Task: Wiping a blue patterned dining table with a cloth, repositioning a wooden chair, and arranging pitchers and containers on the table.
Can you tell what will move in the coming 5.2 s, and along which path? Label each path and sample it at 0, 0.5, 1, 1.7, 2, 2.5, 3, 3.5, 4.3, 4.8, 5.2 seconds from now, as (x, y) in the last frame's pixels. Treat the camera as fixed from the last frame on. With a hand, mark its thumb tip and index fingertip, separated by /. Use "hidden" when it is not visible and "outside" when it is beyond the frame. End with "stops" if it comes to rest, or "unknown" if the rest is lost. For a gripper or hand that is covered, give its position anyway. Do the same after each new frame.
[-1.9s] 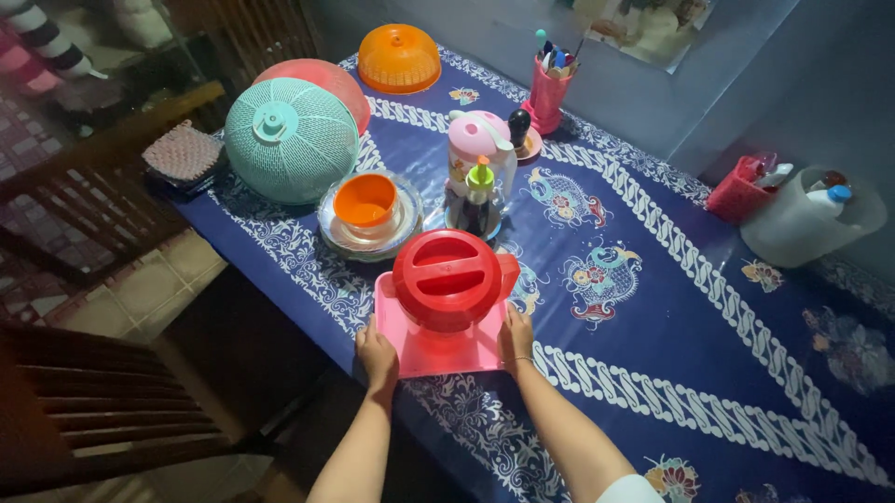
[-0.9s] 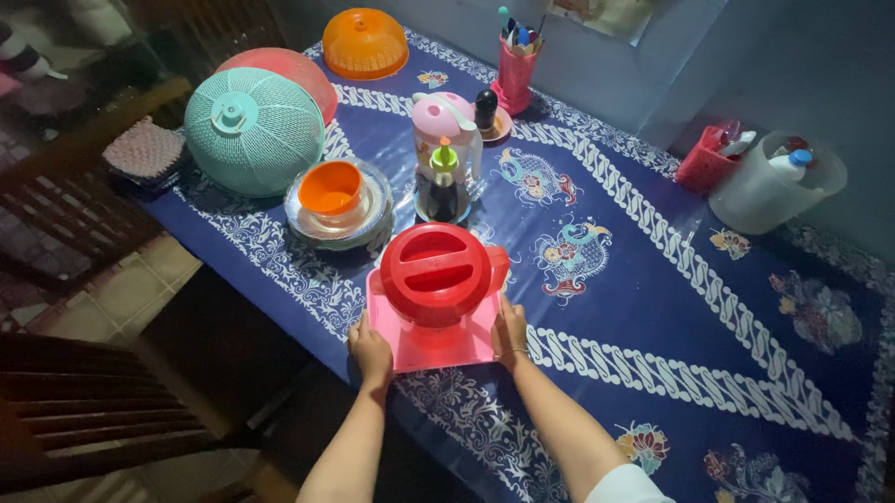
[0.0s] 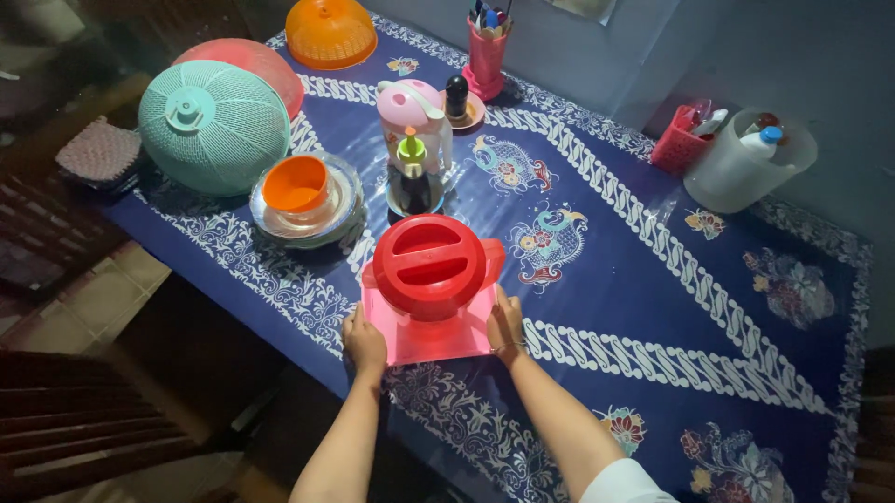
pink plastic tray: (429, 316) (439, 313) (448, 309) (466, 309) (470, 308) (483, 307) (494, 305) (515, 306) (539, 305) (551, 305) (564, 304)
red lidded pitcher: (429, 278) (442, 276) (451, 271) (468, 271) (475, 270) (488, 269) (500, 269) (523, 270) (552, 274) (564, 273) (580, 273)
left hand: (364, 321)/(360, 302) (375, 316)/(371, 296) (385, 309)/(380, 290) (402, 307)/(399, 287) (408, 303)/(404, 285) (422, 299)/(419, 280) (433, 296)/(429, 279) (453, 297)/(451, 277) (477, 295)/(475, 274) (491, 292)/(489, 272) (506, 291)/(504, 270)
right hand: (494, 302)/(491, 282) (508, 302)/(506, 282) (516, 298)/(512, 281) (537, 303)/(530, 282) (540, 306)/(539, 282) (549, 306)/(549, 287) (561, 301)/(558, 290) (581, 307)/(578, 295) (607, 313)/(608, 297) (618, 310)/(621, 298) (629, 313)/(627, 316)

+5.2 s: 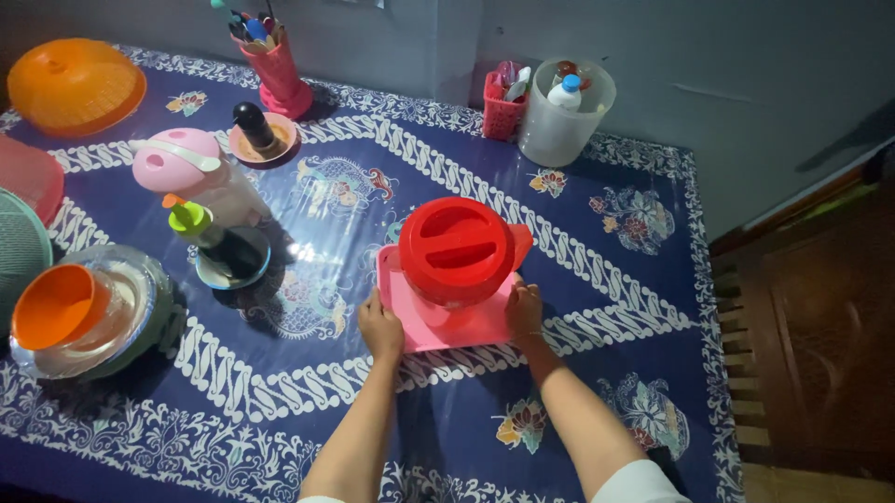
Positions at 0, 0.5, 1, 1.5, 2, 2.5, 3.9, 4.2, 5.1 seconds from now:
pink plastic tray: (449, 299) (467, 292) (484, 287) (502, 283) (527, 271) (537, 256) (543, 228) (545, 221) (541, 216)
red lidded pitcher: (454, 263) (476, 256) (498, 252) (518, 248) (545, 235) (554, 219) (562, 192) (564, 185) (561, 180)
left hand: (384, 307)/(377, 286) (403, 296)/(396, 275) (421, 289)/(415, 269) (439, 282)/(434, 262) (462, 269)/(459, 249) (473, 251)/(469, 232) (482, 219)/(481, 201) (481, 215)/(480, 197) (482, 207)/(480, 191)
right hand: (513, 286)/(513, 288) (532, 283)/(531, 269) (549, 283)/(548, 270) (566, 283)/(567, 269) (589, 274)/(591, 261) (596, 262)/(597, 245) (602, 235)/(601, 224) (603, 229)/(604, 213) (598, 227)/(598, 216)

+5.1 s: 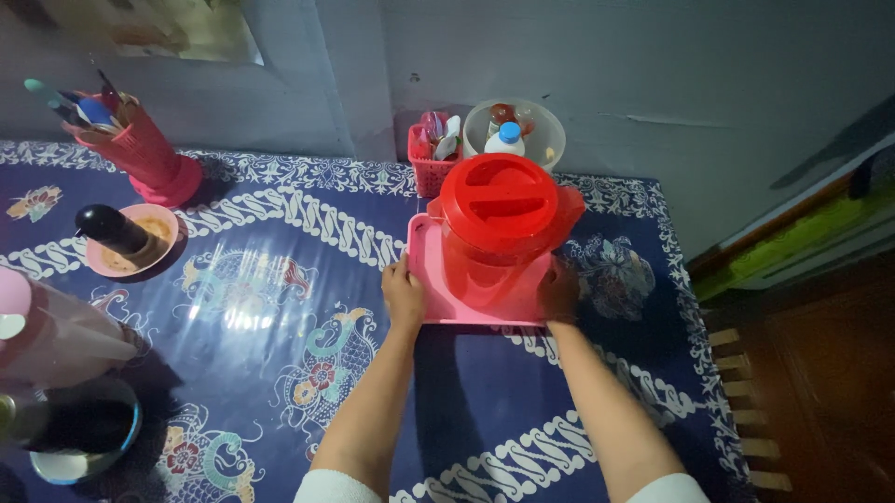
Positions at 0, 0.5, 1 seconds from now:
pink plastic tray: (481, 270) (476, 270) (475, 293)
left hand: (409, 271)/(406, 252) (403, 292)/(397, 269) (318, 409)/(309, 377)
right hand: (551, 268)/(549, 255) (549, 272)/(552, 255) (479, 368)/(494, 337)

